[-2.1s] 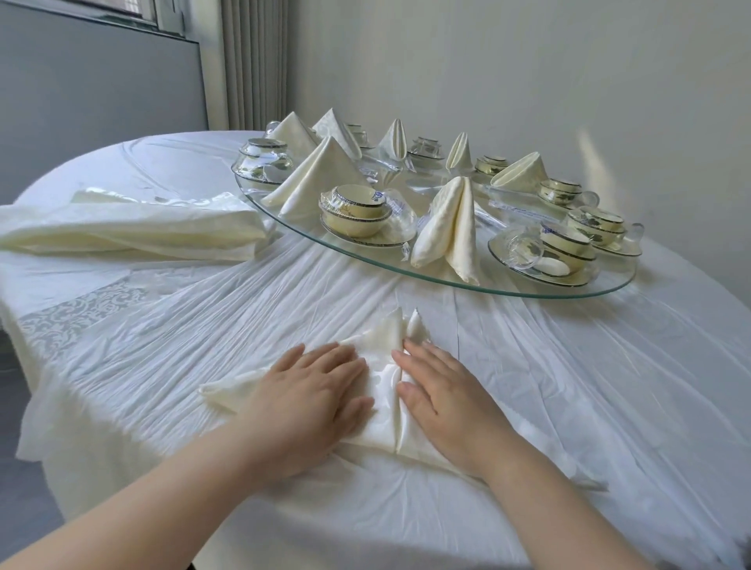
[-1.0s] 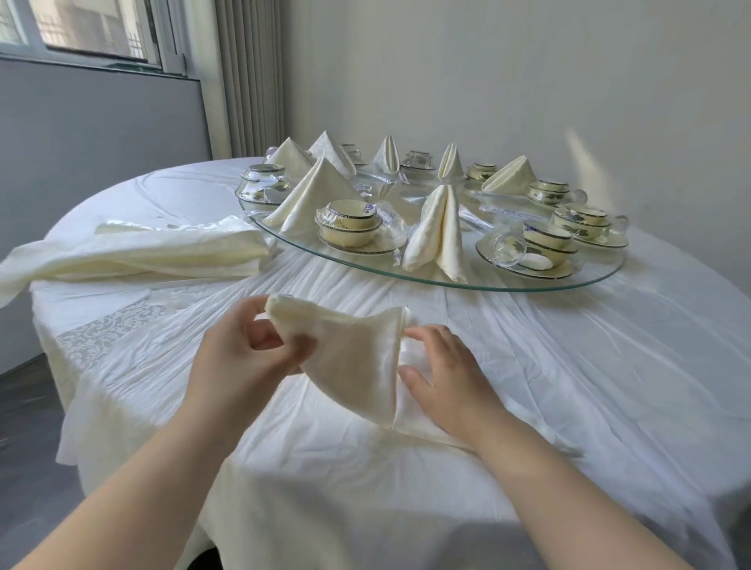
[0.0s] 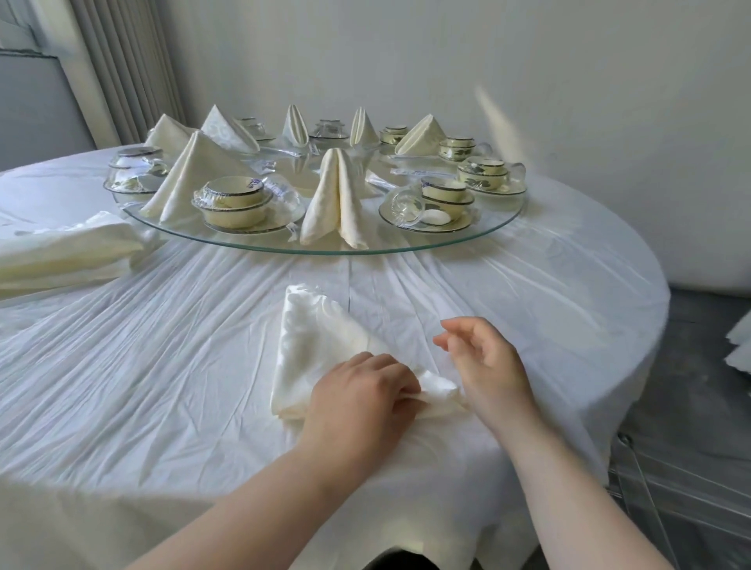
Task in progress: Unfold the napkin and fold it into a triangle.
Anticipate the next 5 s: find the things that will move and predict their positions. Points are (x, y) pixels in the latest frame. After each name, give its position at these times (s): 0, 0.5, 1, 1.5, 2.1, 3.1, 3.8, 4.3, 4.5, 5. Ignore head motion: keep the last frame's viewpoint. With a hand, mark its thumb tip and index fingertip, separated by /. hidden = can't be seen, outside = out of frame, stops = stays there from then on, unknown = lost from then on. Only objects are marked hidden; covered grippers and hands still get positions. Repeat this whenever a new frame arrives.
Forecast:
cream damask napkin: (329, 350) (354, 375) (344, 379) (338, 376) (315, 343) (297, 316) (359, 280) (351, 277) stops
left hand: (421, 404)/(419, 418) (365, 362)/(362, 292) (351, 336)/(331, 289) (329, 326)/(334, 311) (306, 382)/(314, 380) (260, 324)/(254, 298) (255, 260)/(255, 250) (276, 255)/(275, 223) (273, 250)/(272, 225) (251, 244)/(237, 229)
right hand: (444, 334)/(437, 327) (411, 375)/(380, 358) (410, 378)/(377, 369) (414, 374)/(384, 363) (319, 416)/(323, 379) (310, 311)/(305, 270) (351, 240)/(366, 245) (358, 258)/(362, 247) (362, 261)/(367, 252) (365, 257)/(365, 248)

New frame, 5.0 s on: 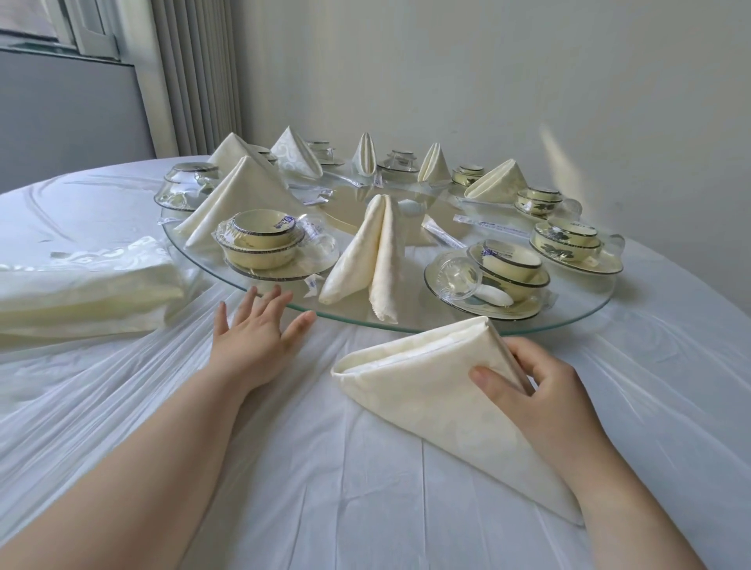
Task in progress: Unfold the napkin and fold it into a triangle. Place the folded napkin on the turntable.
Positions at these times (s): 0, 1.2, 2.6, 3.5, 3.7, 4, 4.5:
cream damask napkin: (446, 400) (442, 395) (474, 255) (420, 253) (417, 250) (415, 247) (418, 256)
round glass turntable: (390, 229) (389, 226) (347, 222) (322, 217) (320, 216) (315, 216) (349, 238)
left hand: (308, 308)/(292, 283) (321, 318)/(317, 287) (346, 332)/(343, 296) (328, 333)/(346, 294) (330, 335)/(346, 295) (331, 334)/(346, 295) (351, 329)/(345, 300)
right hand: (471, 374)/(469, 357) (461, 358)/(471, 351) (502, 212)/(525, 240) (423, 279)/(459, 278) (416, 280)/(457, 282) (409, 274)/(455, 275) (395, 451)/(423, 384)

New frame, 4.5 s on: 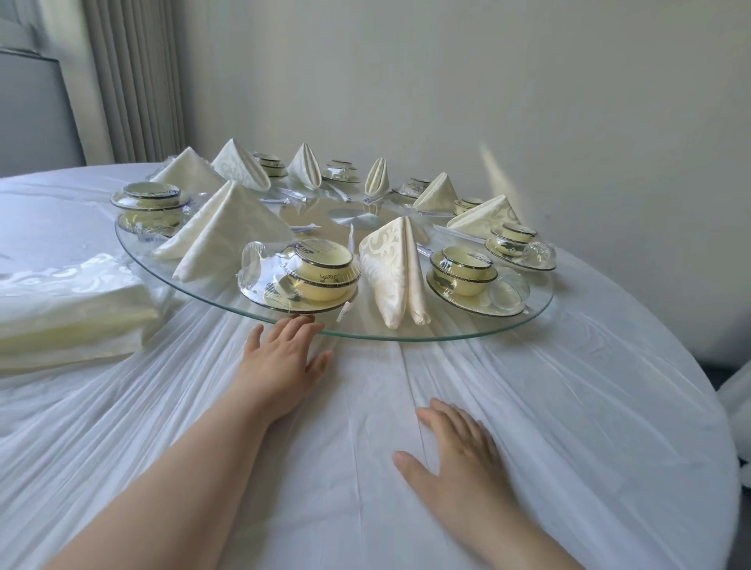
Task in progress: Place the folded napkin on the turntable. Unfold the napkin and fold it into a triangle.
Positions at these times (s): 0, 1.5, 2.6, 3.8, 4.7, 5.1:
cream damask napkin: (68, 317) outside outside outside outside outside
left hand: (337, 340)/(327, 313) (149, 354)/(145, 364) (126, 474)/(134, 479) outside (328, 508)/(314, 432) (354, 504)/(338, 434)
right hand: (394, 447)/(406, 387) (394, 429)/(403, 395) (384, 454)/(385, 470) (228, 493)/(219, 416) outside/(571, 544) (500, 549)/(498, 460)

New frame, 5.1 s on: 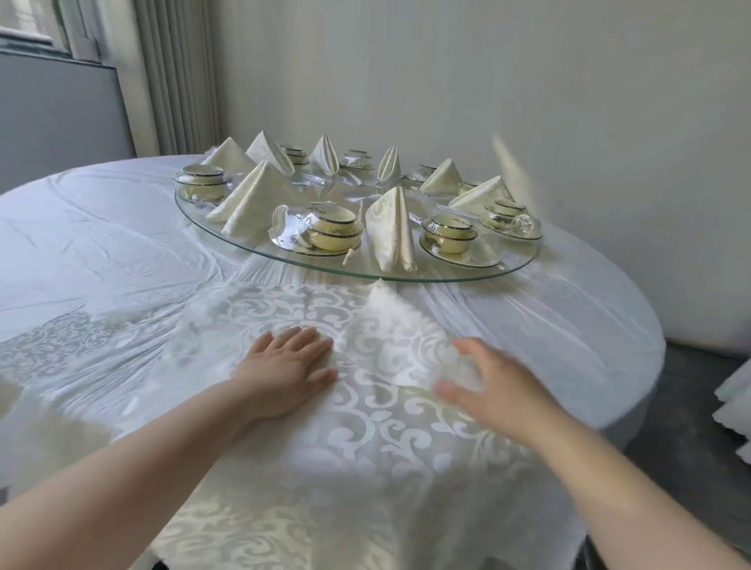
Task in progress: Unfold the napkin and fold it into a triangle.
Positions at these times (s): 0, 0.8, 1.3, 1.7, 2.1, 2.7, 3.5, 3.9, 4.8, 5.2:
cream damask napkin: (352, 417) (288, 417) (306, 430) (350, 465) (344, 450) (340, 556) (356, 397) (337, 375) (309, 374) (366, 374)
left hand: (344, 357)/(337, 328) (248, 389)/(233, 405) (270, 427)/(257, 386) (384, 488)/(374, 383) (378, 456)/(370, 391) (412, 563)/(401, 440) (325, 361)/(323, 321) (327, 347)/(330, 327) (274, 313)/(234, 333) (356, 293)/(346, 298)
right hand: (433, 379)/(443, 338) (410, 309)/(422, 306) (474, 355)/(475, 329) (546, 563)/(559, 546) outside/(414, 568) (478, 510)/(476, 529) (428, 382)/(430, 335) (419, 367)/(411, 337) (424, 368)/(427, 373) (479, 366)/(481, 366)

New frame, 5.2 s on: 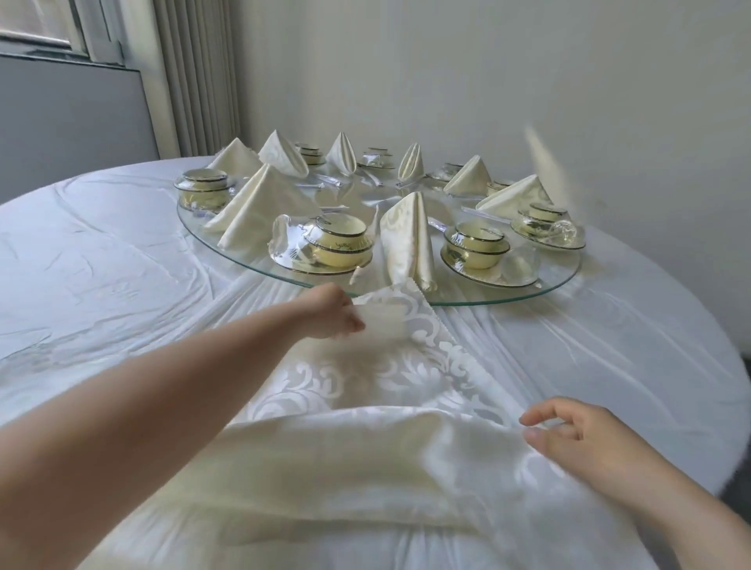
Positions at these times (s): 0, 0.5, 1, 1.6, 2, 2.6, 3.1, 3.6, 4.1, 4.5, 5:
cream damask napkin: (370, 429) (390, 429) (400, 419) (383, 432) (381, 437) (370, 447) (342, 421) (314, 418) (313, 418) (317, 421) (257, 418)
left hand: (361, 321)/(350, 329) (383, 304)/(368, 318) (377, 451)/(405, 375) (377, 442)/(388, 394) (367, 432)/(385, 399) (358, 475)/(397, 394) (333, 466)/(380, 380) (139, 359)/(149, 330) (118, 360)/(74, 375) (93, 361)/(33, 379) outside
right hand: (513, 429)/(516, 430) (519, 434)/(529, 415) (540, 433)/(538, 408) outside outside (682, 507)/(635, 472) (407, 413)/(404, 373) (406, 413)/(406, 380) (457, 384)/(464, 367) (455, 389)/(482, 376) (387, 334)/(397, 338)

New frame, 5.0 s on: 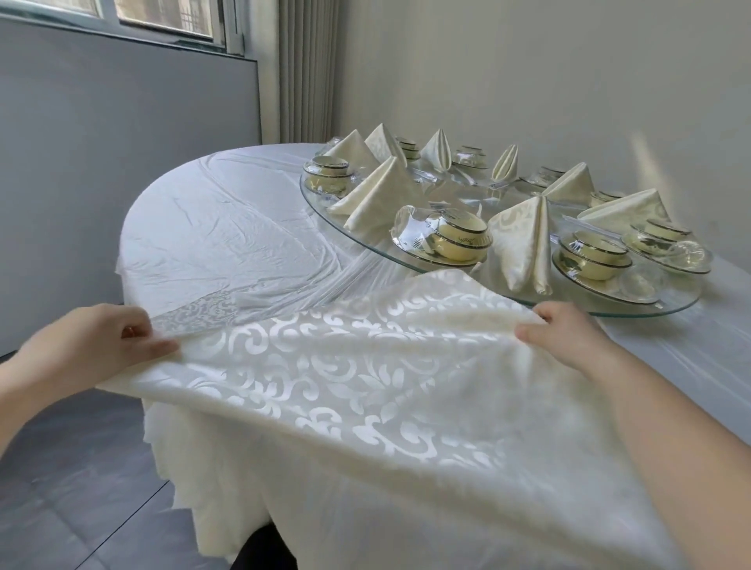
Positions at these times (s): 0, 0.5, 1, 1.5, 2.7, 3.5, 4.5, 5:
cream damask napkin: (399, 382) (362, 373) (404, 385) (445, 422) (359, 377) (375, 377) (409, 399) (450, 438)
left hand: (182, 351)/(127, 357) (466, 517)/(474, 463) (490, 477)/(475, 481) (501, 527)/(486, 535) (448, 473)/(448, 450) (456, 481)/(430, 426) (219, 409)/(225, 400) (201, 402)/(227, 364)
right hand: (513, 329)/(526, 334) (492, 337)/(499, 308) (679, 506)/(646, 498) outside (462, 287)/(470, 293) (556, 378)/(556, 345) (461, 489)/(446, 492) (531, 544)/(514, 538)

